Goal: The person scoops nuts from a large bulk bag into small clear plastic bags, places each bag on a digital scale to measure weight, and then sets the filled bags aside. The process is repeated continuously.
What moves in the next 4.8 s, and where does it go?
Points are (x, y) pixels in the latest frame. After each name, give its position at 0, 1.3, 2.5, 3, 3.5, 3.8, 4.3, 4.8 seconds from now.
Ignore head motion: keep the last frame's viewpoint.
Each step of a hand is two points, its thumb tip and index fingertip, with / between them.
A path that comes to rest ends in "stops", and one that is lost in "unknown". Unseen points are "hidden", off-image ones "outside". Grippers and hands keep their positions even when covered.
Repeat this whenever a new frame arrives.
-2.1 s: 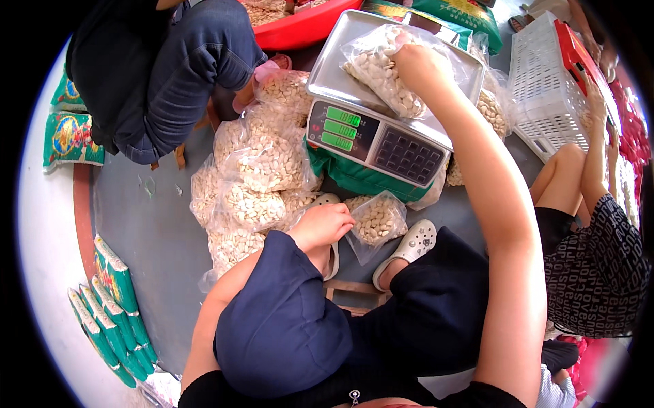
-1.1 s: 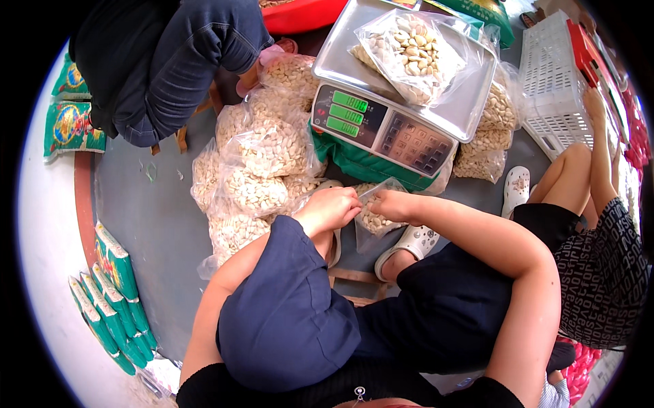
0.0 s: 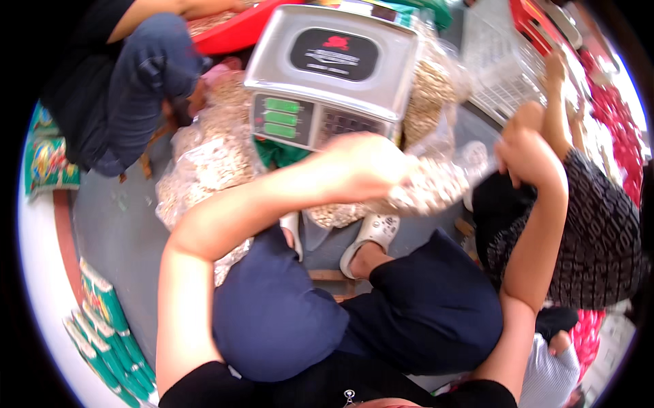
clear bag of nuts: (429, 186) (410, 170) stops
clear bag of nuts: (217, 166) (232, 154) (293, 43) (309, 43) (311, 44) (319, 34) (301, 48) (293, 56)
left hand: (409, 174)/(393, 181) (185, 106)/(194, 107) (266, 40)/(261, 29) (315, 42)/(301, 27) (302, 33)/(301, 16) (285, 28)/(306, 23) (283, 41)/(286, 14) (288, 34)/(293, 15)
right hand: (498, 148)/(507, 168) (361, 178)/(381, 178) (346, 48)/(347, 41) (345, 16)/(337, 9) (338, 39)/(347, 32) (410, 36)/(414, 39) (344, 53)/(348, 50) (337, 30)/(331, 14)

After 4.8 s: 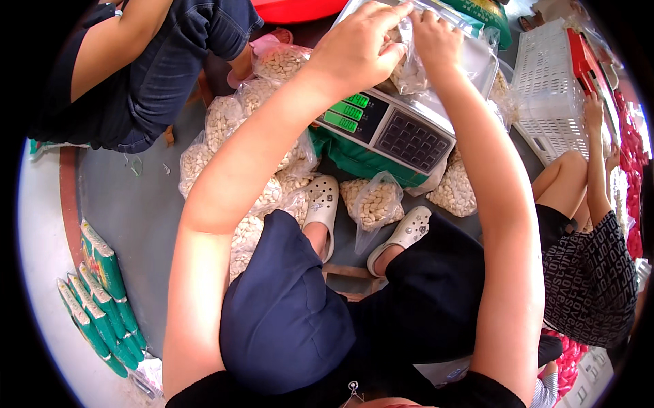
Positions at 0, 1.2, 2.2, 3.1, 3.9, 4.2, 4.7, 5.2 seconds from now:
left hand: (399, 33)/(406, 13) (354, 206)/(344, 219) (356, 215)/(344, 225) (353, 213)/(343, 223) (351, 211)/(341, 221) (354, 214)/(345, 226) (349, 212)/(339, 222) (351, 212)/(339, 222)
right hand: (419, 33)/(417, 16) (363, 205)/(369, 209) (417, 47)/(428, 33) (380, 199)/(385, 204) (434, 63)/(443, 62) (417, 60)/(431, 43) (436, 64)/(435, 71) (451, 115)/(438, 145)

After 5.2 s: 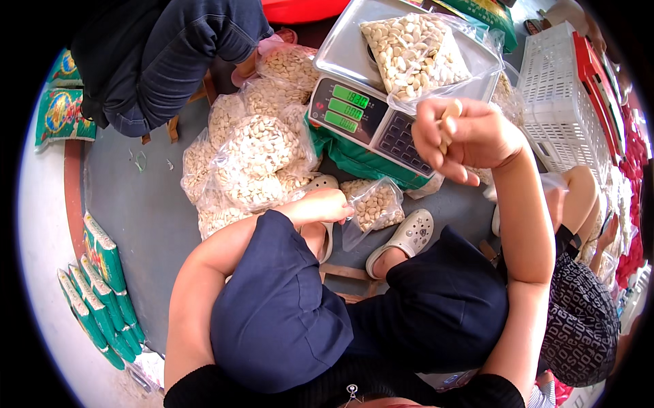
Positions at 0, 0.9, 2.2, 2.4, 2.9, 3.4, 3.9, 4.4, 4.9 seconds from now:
clear bag of nuts: (414, 56) (414, 56) (414, 56) (414, 56) (433, 52) (469, 91) (497, 209) (452, 205) (456, 202)
left hand: (351, 212)/(339, 222) (352, 212)/(341, 221) (351, 206)/(340, 218) (351, 208)/(339, 218) (429, 78)/(387, 40) (473, 62)/(463, 63) (492, 202)/(482, 212) (322, 169)/(315, 148) (235, 151)/(248, 137)
right hand: (448, 113)/(436, 144) (441, 51)/(440, 47) (379, 198)/(375, 196) (387, 191)/(388, 193) (453, 57)/(447, 100) (479, 61)/(471, 64) (530, 208)/(528, 210) (451, 192)/(452, 191) (418, 191)/(419, 181)

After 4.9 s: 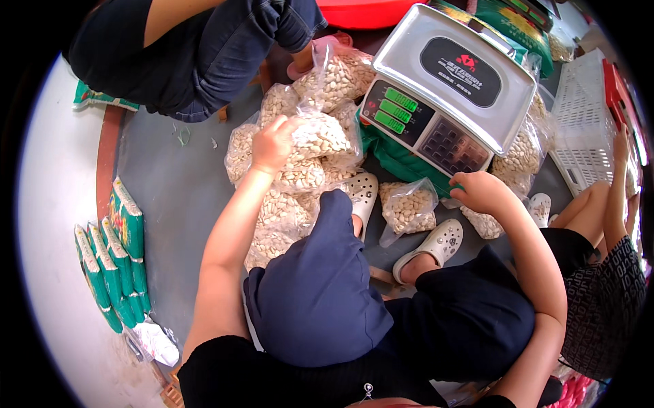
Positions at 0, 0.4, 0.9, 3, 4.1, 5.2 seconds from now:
clear bag of nuts: (315, 136) (425, 73) (462, 63) stops
left hand: (288, 132)/(303, 122) (391, 24)/(407, 18) (455, 36)/(435, 3) (395, 190)/(399, 178) (381, 192)/(401, 177) (389, 200)/(409, 190)
right hand: (455, 195)/(456, 187) (468, 178)/(468, 172) (489, 137)/(489, 133) (473, 35)/(475, 25) (451, 141)/(447, 143) (488, 34)/(489, 30)

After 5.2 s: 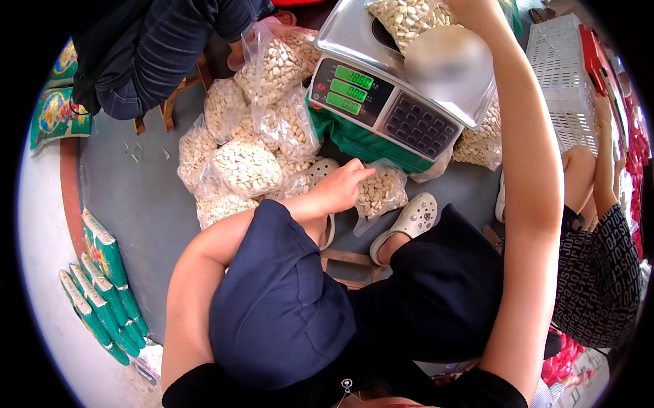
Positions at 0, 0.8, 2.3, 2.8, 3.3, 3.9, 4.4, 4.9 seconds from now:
clear bag of nuts: (411, 22) (411, 22) (411, 22) (411, 22) (411, 22) (411, 22) (413, 27) (490, 91)
clear bag of nuts: (270, 69) (270, 69) (270, 69) (270, 69) (270, 69) (270, 69) (270, 69) (284, 58)
left hand: (353, 187)/(373, 172) (356, 187)/(378, 173) (349, 185)/(370, 170) (349, 184)/(370, 169) (349, 183)/(370, 170) (346, 180)/(367, 168) (343, 180)/(355, 168) (283, 80)/(263, 57)
right hand: outside outside (429, 30)/(432, 19) outside/(468, 0) (496, 30)/(488, 42) (449, 63)/(462, 44) (414, 10)/(447, 18) (575, 98)/(573, 106)

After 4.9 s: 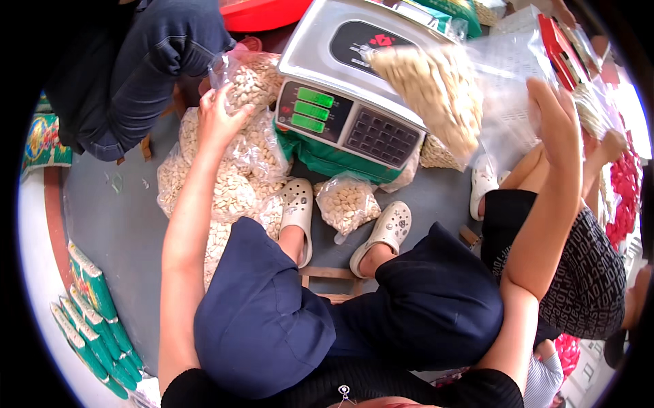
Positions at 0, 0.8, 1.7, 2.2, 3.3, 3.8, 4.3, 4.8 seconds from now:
clear bag of nuts: (437, 94) (437, 184) stops
clear bag of nuts: (248, 85) (247, 111) (381, 56) (395, 53) (381, 57) stops
small partly filled bag of nuts: (347, 204) (347, 204) (347, 204) (347, 204) (347, 204) (347, 204) (343, 211) (333, 206)
left hand: (249, 107)/(229, 85) (213, 49)/(231, 41) (369, 20)/(349, 3) (373, 17)/outside (307, 146)/(305, 137) (330, 194)/(312, 215) (316, 198)/(312, 203) (308, 206)/(299, 211)
right hand: (525, 85)/(525, 93) (460, 127)/(466, 139) (384, 22)/outside (427, 27)/(420, 20) outside/(390, 5) (352, 128)/(359, 142) (322, 203)/(326, 198) (390, 30)/(395, 32)

